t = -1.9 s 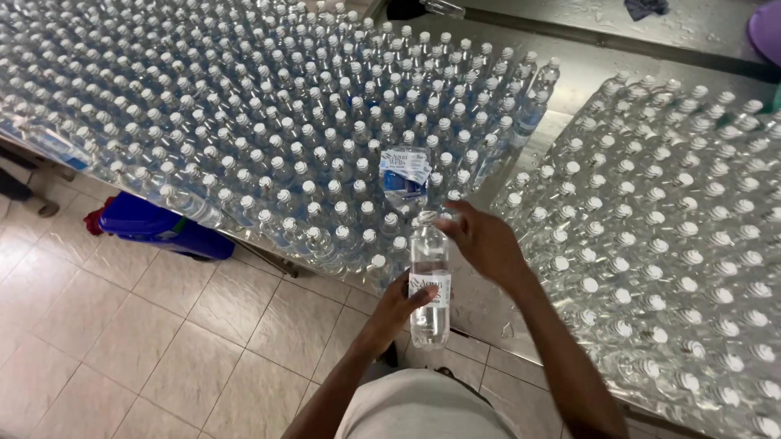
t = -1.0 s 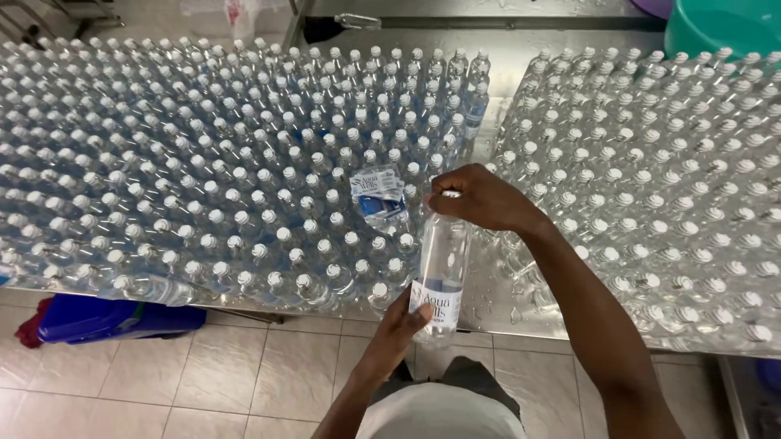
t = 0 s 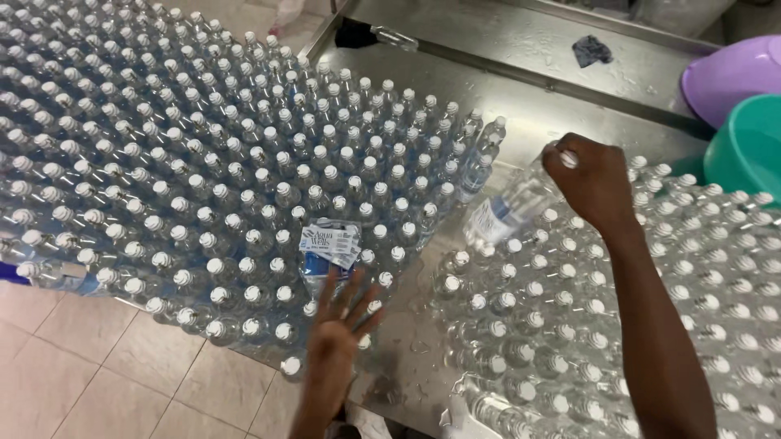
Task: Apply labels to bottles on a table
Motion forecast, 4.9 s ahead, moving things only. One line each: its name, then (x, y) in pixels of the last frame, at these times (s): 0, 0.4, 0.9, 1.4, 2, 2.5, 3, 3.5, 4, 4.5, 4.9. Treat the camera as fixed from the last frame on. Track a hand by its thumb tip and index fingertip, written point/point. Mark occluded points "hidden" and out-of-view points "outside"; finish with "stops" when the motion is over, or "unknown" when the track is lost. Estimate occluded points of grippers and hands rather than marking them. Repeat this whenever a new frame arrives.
clear water bottle with label: (512, 205) (471, 192) (466, 189) (455, 205) stops
clear water bottle: hidden hidden hidden (420, 297) (435, 291) (418, 355) (411, 366) (387, 358) (368, 352) (359, 350) (368, 339)
blue and white label sleeve: hidden hidden (325, 240) (323, 238) (280, 236) (287, 322) (341, 321) (351, 328) (358, 339) (359, 373) (366, 370)
left hand: (333, 325)/(334, 270) (257, 337)/(281, 295) (293, 234)/(277, 221) (303, 227)/(297, 219) (279, 238)/(270, 224) (266, 314)/(270, 310) (321, 312)/(318, 316) (334, 322)/(330, 322) (354, 348)/(339, 300) (361, 342)/(355, 291) (368, 325)/(357, 279)
right hand: (544, 151)/(555, 171) (466, 176)/(477, 173) (461, 191)/(474, 171) (484, 332)/(485, 310) (437, 293)/(459, 285) (415, 351)/(428, 340) (389, 371)/(404, 350) (381, 392)/(408, 354) (357, 394)/(396, 343) (352, 408)/(394, 324) (356, 383)/(380, 325)

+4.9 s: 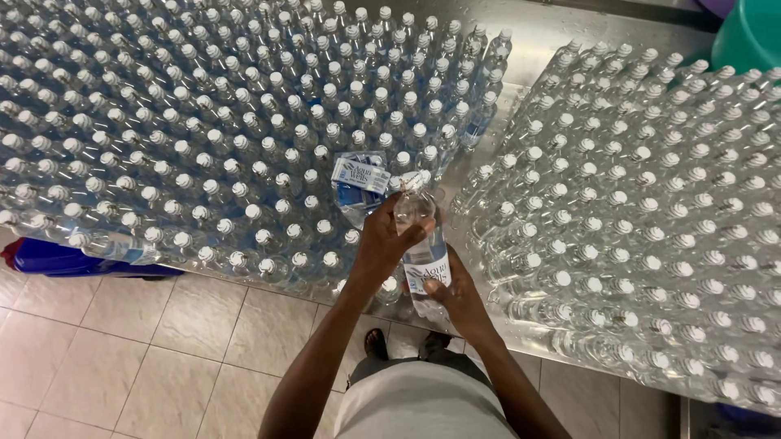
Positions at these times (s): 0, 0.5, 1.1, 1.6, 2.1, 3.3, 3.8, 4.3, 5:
clear water bottle: (423, 248) (419, 243) (466, 227) (502, 110) (484, 129) (477, 136) stops
clear water bottle: hidden hidden hidden hidden hidden (468, 243) (465, 253) (449, 241) (421, 239)
blue and white label sleeve: (427, 273) (427, 275) (456, 251) (495, 122) (479, 138) (473, 144) stops
blue and white label sleeve: hidden hidden hidden hidden (366, 170) (357, 168) (336, 160) (370, 177) (405, 210)
left hand: (426, 229)/(404, 196) (415, 226)/(410, 200) (490, 242)/(457, 165) (422, 150)/(399, 122) (358, 178)/(333, 164) (341, 157)/(339, 165) (324, 160)/(312, 154) (354, 164)/(352, 173) (404, 218)/(380, 188)
right hand: (423, 282)/(432, 235) (424, 289)/(438, 245) (490, 228)/(513, 177) (503, 98)/(515, 86) (479, 127)/(491, 115) (465, 243)/(470, 232) (443, 258)/(486, 231) (434, 261)/(458, 241) (408, 264)/(438, 232)

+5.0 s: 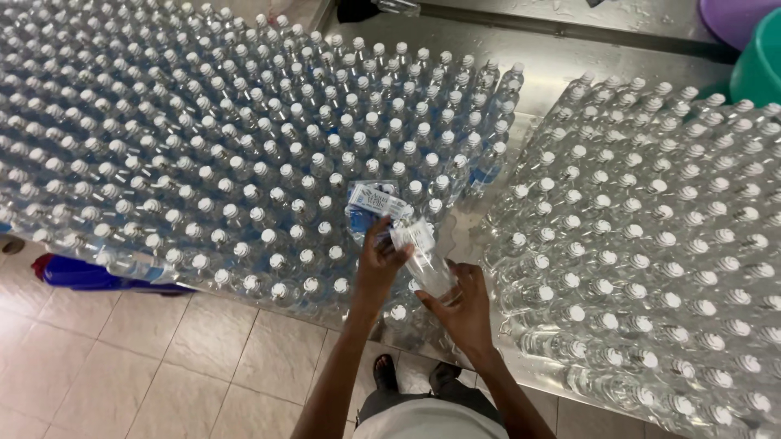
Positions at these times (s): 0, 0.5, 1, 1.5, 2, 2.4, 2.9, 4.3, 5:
clear water bottle: (430, 268) (423, 278) (427, 280) (428, 293) (474, 238) (480, 183) stops
clear water bottle: hidden hidden hidden hidden hidden hidden hidden (511, 252) (465, 298)
blue and white label sleeve: (414, 240) (426, 292) (432, 311) (429, 324) (466, 254) (475, 192) stops
blue and white label sleeve: hidden hidden hidden hidden hidden (383, 199) (378, 196) (389, 266) (433, 276)
left hand: (413, 248)/(390, 217) (426, 265)/(422, 237) (426, 277)/(418, 238) (442, 292)/(423, 241) (475, 255)/(447, 196) (385, 197)/(359, 187) (365, 193)/(358, 189) (387, 265)/(381, 250) (427, 266)/(421, 264)
right hand: (416, 293)/(447, 262) (421, 322)/(462, 251) (406, 325)/(461, 259) (430, 343)/(476, 274) (478, 226)/(494, 213) (474, 177)/(488, 168) (430, 211)/(430, 196) (507, 247)/(519, 234) (457, 311)/(483, 275)

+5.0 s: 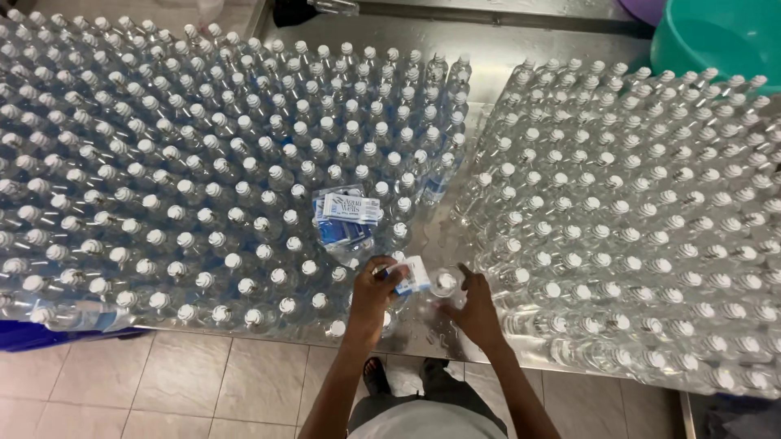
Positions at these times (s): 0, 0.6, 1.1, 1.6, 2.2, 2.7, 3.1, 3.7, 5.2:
clear water bottle: (444, 291) (443, 284) (449, 290) (462, 281) (450, 305) (458, 302) (473, 283) (433, 192) hidden
blue and white label sleeve: (410, 276) (410, 242) (427, 248) (458, 273) (447, 311) (448, 333) (460, 311) (431, 199) hidden
stack of label sleeves: (350, 209) (350, 209) (350, 209) (350, 209) (350, 209) (350, 209) (350, 209) (350, 209) (314, 195)
left hand: (403, 266)/(396, 265) (400, 236)/(398, 240) (416, 246)/(414, 248) (451, 278)/(435, 259) (453, 312)/(450, 283) (457, 342)/(463, 302) (465, 318)/(454, 265) (350, 202)/(320, 184) (282, 195)/(271, 188)
right hand: (438, 306)/(458, 266) (436, 305)/(452, 279) (449, 315)/(468, 284) (458, 316)/(487, 281) (464, 252)/(470, 235) (463, 235)/(464, 239) (476, 225)/(483, 228) (429, 185)/(440, 176) (324, 213)/(319, 183)

